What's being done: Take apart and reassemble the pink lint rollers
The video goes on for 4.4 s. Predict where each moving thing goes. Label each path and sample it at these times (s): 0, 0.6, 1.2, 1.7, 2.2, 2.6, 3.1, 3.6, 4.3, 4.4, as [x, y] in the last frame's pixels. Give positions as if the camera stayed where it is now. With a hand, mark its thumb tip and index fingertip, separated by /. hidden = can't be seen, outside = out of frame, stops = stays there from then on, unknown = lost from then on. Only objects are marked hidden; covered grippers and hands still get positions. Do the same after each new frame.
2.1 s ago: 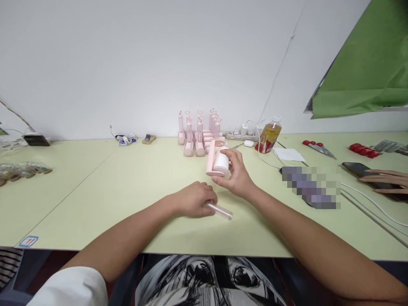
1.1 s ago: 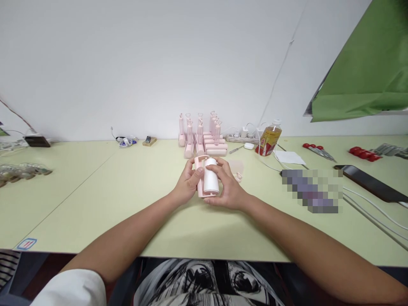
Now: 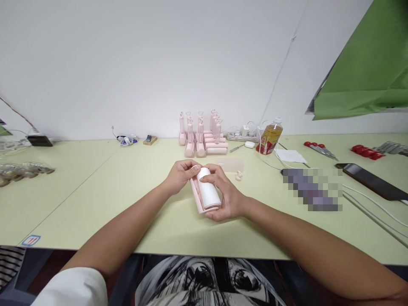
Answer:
pink lint roller frame: [197, 195] [193, 199] [192, 201] [192, 198] [192, 198] [193, 199] [195, 186] [200, 179] [192, 167] [192, 166]
white adhesive roll: [208, 190] [204, 195] [202, 198] [202, 194] [202, 193] [201, 194] [202, 178] [194, 175] [185, 164] [185, 164]
clear handle tube: [215, 174] [215, 174] [215, 174] [215, 174] [215, 174] [215, 174] [215, 173] [214, 172] [209, 175] [207, 175]
left hand: [203, 167]/[202, 170] [195, 173]/[207, 173] [197, 177]/[207, 177] [199, 173]/[205, 176] [200, 173]/[205, 176] [201, 173]/[204, 176] [195, 165]/[196, 168] [193, 187]/[203, 178] [192, 166]/[189, 163] [192, 165]/[189, 162]
right hand: [206, 217]/[201, 182] [204, 223]/[194, 180] [203, 225]/[190, 182] [204, 221]/[192, 178] [204, 220]/[192, 178] [204, 219]/[192, 178] [207, 198]/[208, 166] [217, 170]/[211, 165] [215, 183]/[208, 174] [216, 181]/[209, 175]

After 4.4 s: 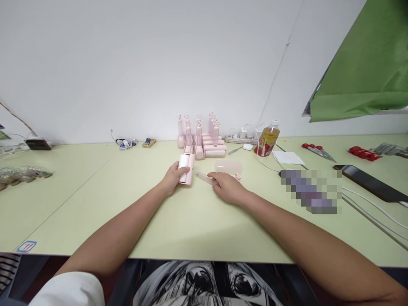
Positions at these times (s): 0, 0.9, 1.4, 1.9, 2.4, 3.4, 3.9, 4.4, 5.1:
pink lint roller frame: [191, 169] [187, 164] [187, 164] [194, 173] [197, 177] [187, 165] [189, 167] [196, 171] [195, 172]
clear handle tube: [206, 178] [203, 169] [204, 170] [210, 181] [213, 183] [203, 168] [204, 170] [212, 175] [210, 175]
pink heart-loop cap: [238, 177] hidden hidden hidden hidden [224, 170] [220, 172] [231, 178] [229, 180]
left hand: [191, 168]/[188, 165] [185, 165]/[185, 162] [185, 165]/[185, 162] [193, 170]/[193, 168] [197, 175]/[197, 168] [186, 163]/[184, 163] [190, 166]/[186, 164] [196, 169]/[193, 168] [196, 169]/[192, 168]
right hand: [215, 184]/[207, 177] [215, 171]/[211, 166] [216, 170]/[211, 167] [211, 184]/[205, 176] [212, 189]/[203, 179] [221, 174]/[228, 177] [218, 172]/[223, 168] [227, 164]/[218, 172] [227, 162]/[219, 167]

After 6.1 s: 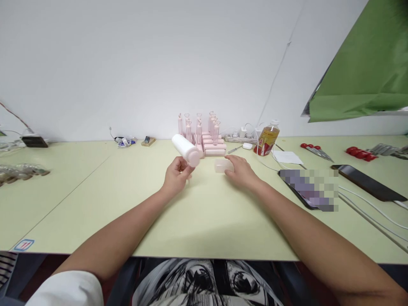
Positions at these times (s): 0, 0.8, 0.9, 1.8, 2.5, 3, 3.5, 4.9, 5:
pink lint roller frame: [189, 158] [204, 168] [204, 168] [213, 173] [173, 153] [179, 149] stops
white adhesive roll: [183, 145] [212, 166] [213, 166] [212, 177] hidden hidden hidden hidden hidden
clear handle tube: [183, 168] [195, 172] [195, 172] [205, 163] [172, 138] [180, 136] stops
pink heart-loop cap: hidden hidden hidden [199, 152] [172, 126] [179, 125] stops
translucent roller cover: [224, 166] [221, 162] [219, 163] [212, 180] [173, 160] [179, 155] stops
left hand: [195, 165]/[188, 166] [198, 176]/[196, 170] [198, 176]/[197, 170] [195, 170]/[198, 157] [172, 143]/[172, 135] [179, 140]/[178, 134] [170, 153]/[169, 147] [180, 176]/[182, 178] [180, 176]/[182, 177]
right hand: [227, 169]/[224, 157] [222, 163]/[223, 156] [221, 164]/[222, 156] [219, 164]/[212, 169] [205, 179]/[203, 176] [204, 183]/[202, 178] [221, 169]/[221, 162] [222, 170]/[226, 168] [222, 170]/[226, 169]

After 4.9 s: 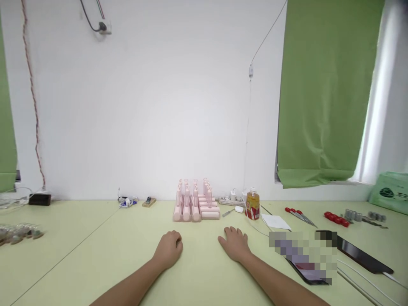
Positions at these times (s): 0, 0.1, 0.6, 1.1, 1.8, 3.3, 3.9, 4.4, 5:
pink lint roller frame: [210, 210] [210, 210] [210, 210] [210, 210] [210, 210] [209, 227] [211, 222] [208, 227] [200, 234]
white adhesive roll: hidden hidden hidden hidden hidden [202, 227] [216, 229] [201, 225] [196, 225]
clear handle tube: [210, 200] [210, 200] [210, 200] [210, 200] [210, 200] [221, 221] [227, 214] [218, 222] [214, 248]
pink heart-loop cap: [210, 190] [210, 190] [210, 190] [210, 190] [210, 190] [232, 218] [236, 206] [226, 219] [225, 263]
translucent roller cover: [210, 216] [210, 216] [210, 216] [210, 216] [210, 216] [200, 227] [194, 230] hidden hidden
left hand: [177, 242]/[179, 244] [177, 241]/[179, 244] [181, 237]/[173, 221] unknown
right hand: [220, 235]/[224, 233] [220, 234]/[224, 233] [220, 234]/[227, 218] [218, 233]/[226, 225] [212, 213]/[220, 202] [212, 220]/[213, 225] [219, 217]/[222, 220] [212, 219]/[209, 225] [218, 216]/[219, 218]

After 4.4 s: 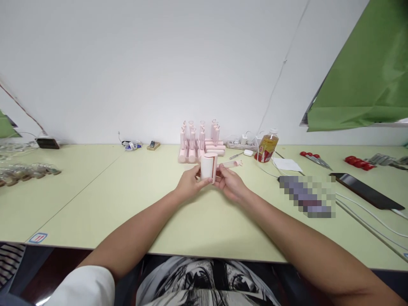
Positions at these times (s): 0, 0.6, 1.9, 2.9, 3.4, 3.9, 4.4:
pink lint roller frame: [214, 169] [206, 175] [209, 181] [207, 187] stops
white adhesive roll: [207, 167] [202, 167] [207, 171] [205, 169] [205, 168] [210, 165] [229, 165]
clear handle tube: [226, 166] [219, 187] [210, 199] [208, 201] stops
pink heart-loop cap: [238, 163] [231, 201] [213, 220] [209, 219] stops
left hand: [212, 178]/[208, 166] [200, 171]/[201, 175] [206, 171]/[205, 171] [204, 175]/[201, 166] [203, 172]/[192, 167] [202, 170]/[195, 166] [206, 187]/[205, 189]
right hand: [219, 162]/[215, 167] [226, 160]/[226, 162] [217, 171]/[222, 172] [219, 180]/[216, 178] [213, 175]/[211, 164] [217, 168]/[215, 163] [235, 158]/[233, 155]

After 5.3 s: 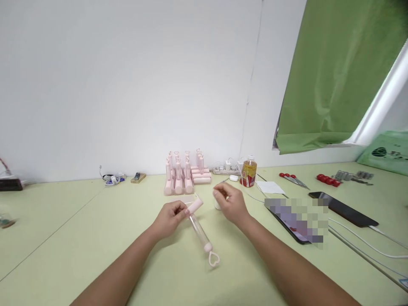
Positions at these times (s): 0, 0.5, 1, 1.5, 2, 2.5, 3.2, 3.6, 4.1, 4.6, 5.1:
pink lint roller frame: [192, 208] [188, 218] [190, 222] [161, 196] [183, 221] [187, 213] [183, 215] stops
clear handle tube: [200, 231] [199, 214] [201, 219] [197, 217] [199, 211] [196, 207] [187, 202] [190, 213] [188, 213] [162, 192] [160, 200]
pink heart-loop cap: [211, 254] hidden hidden hidden hidden hidden [202, 205] [201, 212] [200, 211] [205, 206] [207, 209]
left hand: [190, 210]/[186, 217] [194, 217]/[194, 214] [196, 221]/[192, 222] [157, 200]/[159, 203] [178, 217]/[179, 221] [182, 210]/[182, 212] [183, 203]/[183, 198] [196, 215]/[197, 209] [198, 215]/[197, 210] [168, 190]/[168, 188] [162, 198]/[158, 188]
right hand: [214, 191]/[213, 193] [205, 222]/[197, 219] [205, 226]/[197, 225] [204, 223]/[199, 220] [204, 216]/[202, 214] [198, 208]/[198, 209] [200, 203]/[207, 211] [195, 210]/[200, 223] [197, 210]/[204, 222] [202, 204]/[217, 211] [205, 211]/[214, 217]

